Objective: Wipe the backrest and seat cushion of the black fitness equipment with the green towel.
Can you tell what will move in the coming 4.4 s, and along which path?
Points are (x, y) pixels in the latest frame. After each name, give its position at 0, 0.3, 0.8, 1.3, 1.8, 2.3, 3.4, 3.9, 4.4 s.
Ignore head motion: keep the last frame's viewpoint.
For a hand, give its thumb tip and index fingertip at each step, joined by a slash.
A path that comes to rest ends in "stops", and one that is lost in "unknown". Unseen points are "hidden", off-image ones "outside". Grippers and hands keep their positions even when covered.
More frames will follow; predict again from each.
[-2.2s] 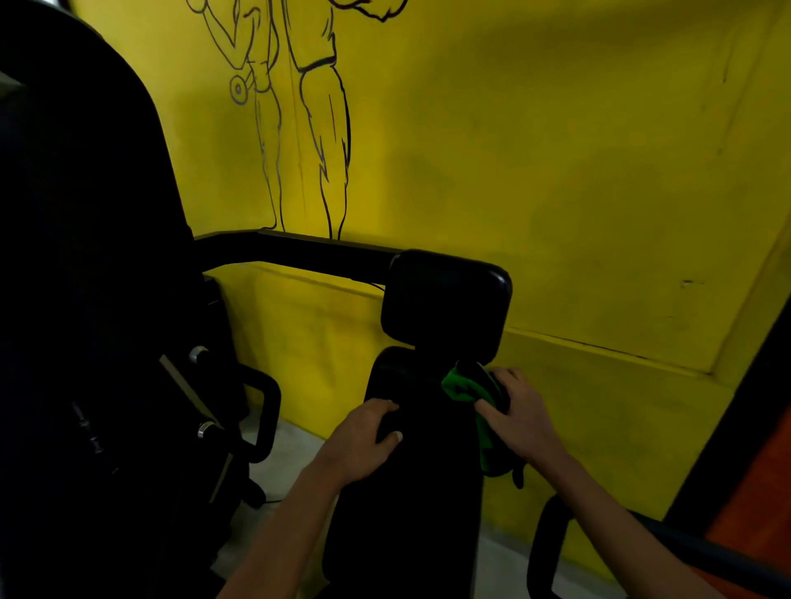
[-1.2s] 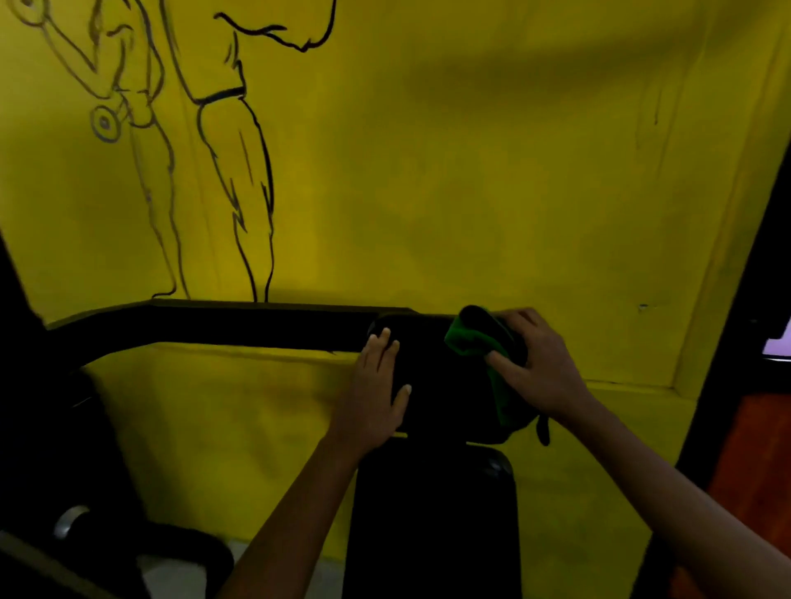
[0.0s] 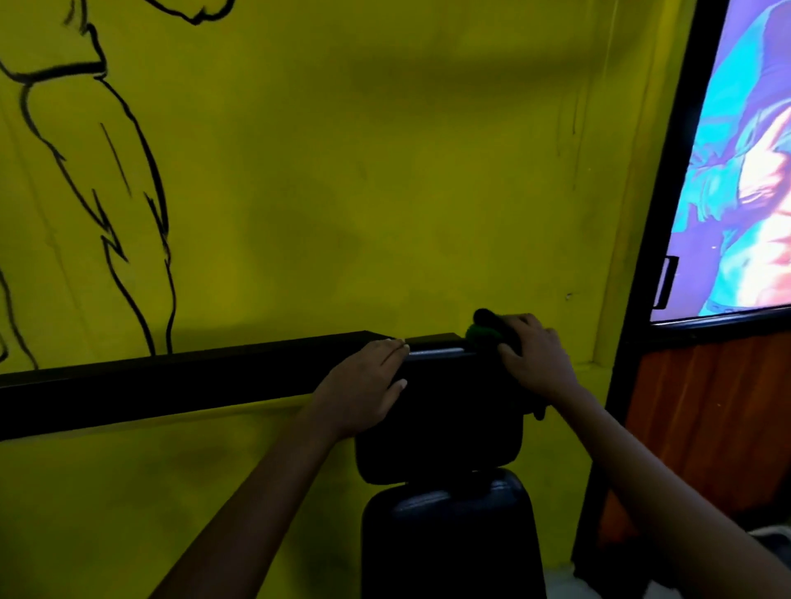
green and black towel: (497, 346) (529, 414) (526, 377) (499, 466) (503, 477) (482, 455) (374, 353) (353, 422) (364, 384)
left hand: (415, 378)/(412, 338) (454, 360)/(451, 334) (452, 362)/(457, 328) (448, 364)/(459, 326) (443, 366)/(456, 330) (432, 370)/(437, 338) (414, 531)/(389, 486) (410, 552)/(392, 505) (407, 584)/(392, 521)
right hand: (498, 346)/(498, 318) (532, 392)/(534, 376) (531, 373)/(531, 357) (506, 463)/(530, 467) (499, 474)/(532, 472) (475, 464)/(511, 436) (365, 381)/(342, 350) (345, 505)/(332, 479) (365, 461)/(352, 440)

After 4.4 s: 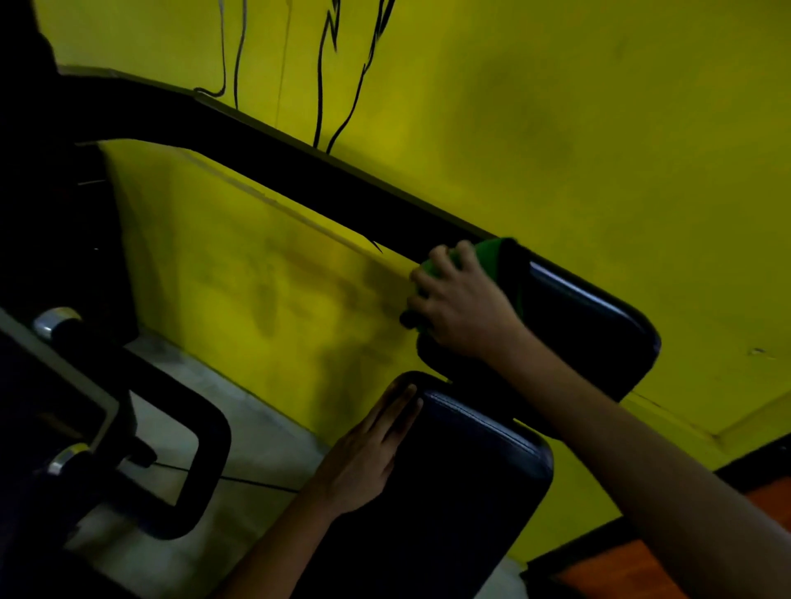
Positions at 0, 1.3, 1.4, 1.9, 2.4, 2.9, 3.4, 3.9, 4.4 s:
green and black towel: (472, 269) (521, 369) (527, 365) (559, 379) (585, 414) (593, 428) (579, 446) (486, 429) (518, 461)
left hand: (400, 448)/(419, 397) (469, 276)/(515, 248) (471, 277)/(516, 247) (471, 277)/(518, 249) (478, 277)/(518, 248) (491, 286)/(519, 251) (503, 301)/(515, 253) (402, 379)/(413, 344) (431, 427)/(451, 393)
right hand: (429, 334)/(429, 310) (488, 396)/(469, 364) (501, 389)/(485, 356) (520, 393)/(505, 357) (544, 414)/(543, 375) (547, 435)/(569, 396) (546, 461)/(564, 416) (453, 442)/(461, 391) (500, 480)/(510, 424)

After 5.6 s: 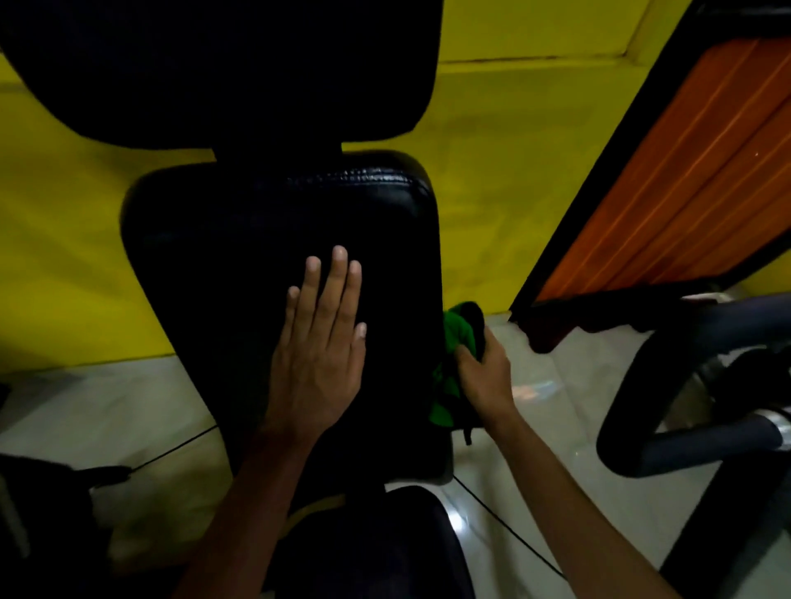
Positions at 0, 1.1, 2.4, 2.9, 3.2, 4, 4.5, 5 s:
green and black towel: (457, 368) (462, 426) (461, 445) (402, 231) (228, 202) (122, 224) (144, 265) (157, 290)
left hand: (361, 324)/(349, 264) (378, 420)/(382, 382) (361, 420)/(366, 376) (278, 329)/(265, 258) (239, 365)/(232, 317) (256, 452)/(213, 406) (283, 433)/(227, 393) (286, 453)/(235, 412)
right hand: (458, 337)/(455, 309) (458, 409)/(454, 393) (465, 419)/(459, 408) (400, 263)/(422, 160) (220, 253)/(180, 163) (107, 333)/(134, 279) unknown

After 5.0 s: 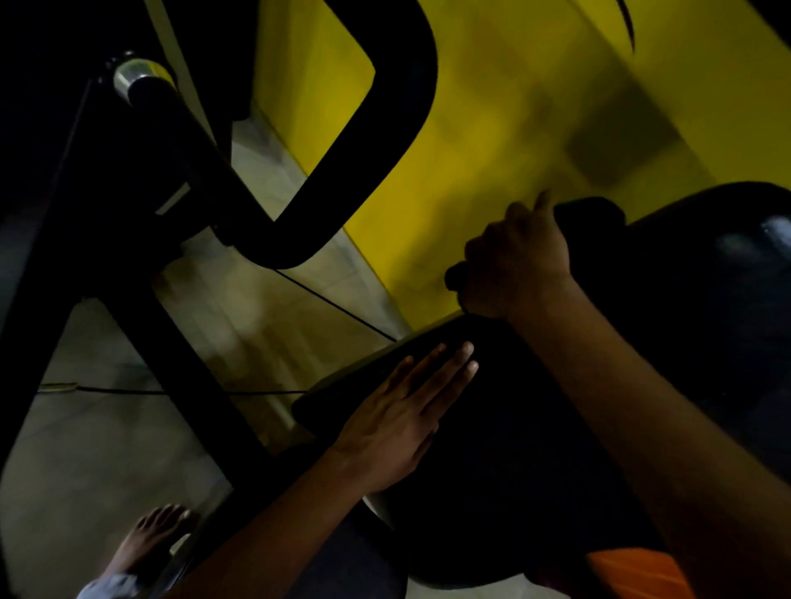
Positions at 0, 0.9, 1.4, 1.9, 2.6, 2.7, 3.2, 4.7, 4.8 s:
green and black towel: (569, 235) (460, 289) (425, 309) (388, 327) (351, 351) (351, 353) (324, 372) (750, 467) outside
left hand: (432, 423)/(466, 359) (384, 439)/(409, 378) (340, 465)/(371, 400) (289, 515)/(293, 463) (292, 519)/(300, 470) (292, 518)/(301, 468) (293, 516)/(301, 469) (713, 290)/outside (700, 320)/outside
right hand: (452, 267)/(472, 254) (400, 319)/(413, 317) (367, 337)/(381, 335) (341, 354)/(352, 348) (309, 374)/(320, 366) (310, 371)/(322, 365) (290, 388)/(294, 374) (683, 443)/(703, 391) (777, 413)/outside

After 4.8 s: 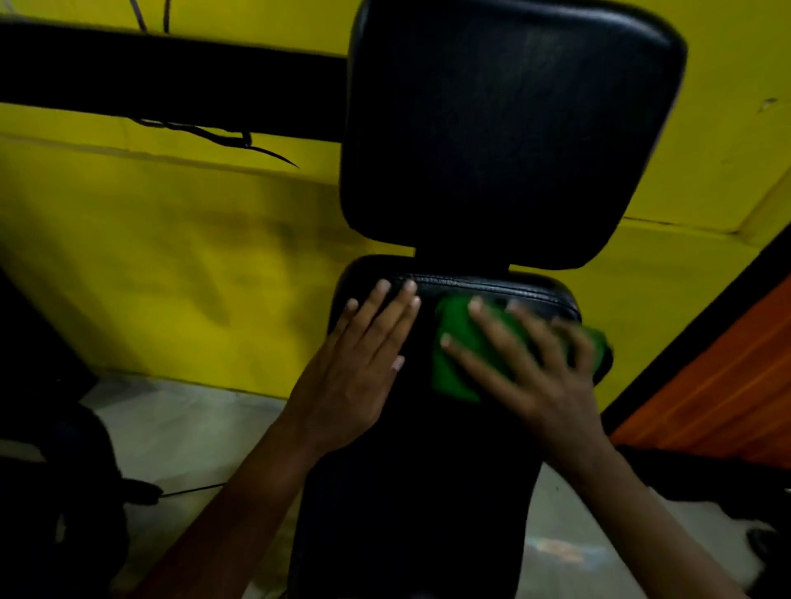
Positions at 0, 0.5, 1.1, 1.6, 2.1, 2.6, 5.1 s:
green and black towel: (509, 348) (525, 387) (493, 372) (446, 353) (389, 353) (389, 370) hidden
left hand: (396, 346)/(406, 290) (403, 364)/(404, 309) (364, 411)/(360, 365) (342, 430)/(327, 383) (325, 431)/(314, 382) (315, 441)/(310, 390) unknown
right hand: (468, 364)/(456, 324) (489, 400)/(474, 373) (465, 389)/(459, 358) (424, 380)/(408, 351) (374, 374)/(356, 343) (374, 410)/(350, 385) unknown

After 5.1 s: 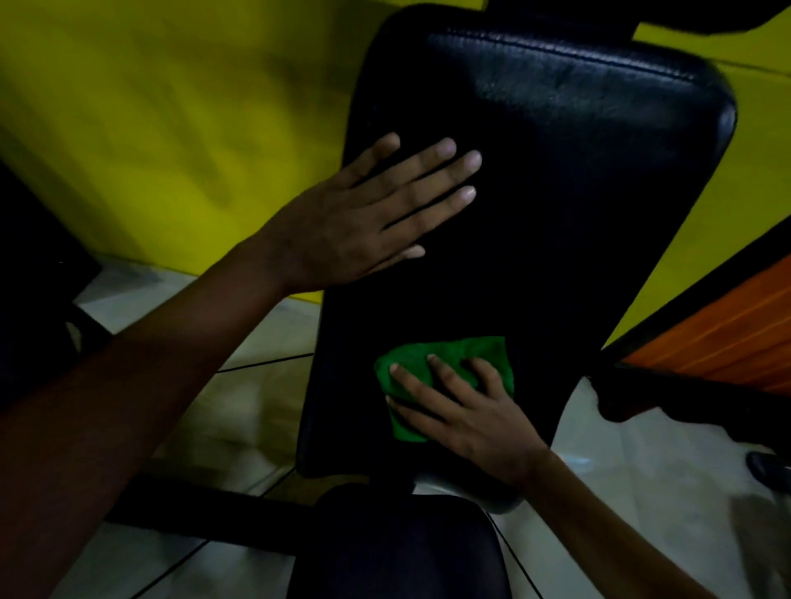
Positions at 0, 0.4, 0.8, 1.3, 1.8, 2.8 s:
green and black towel: hidden (490, 393) (530, 400) (535, 420) (535, 446) (468, 437)

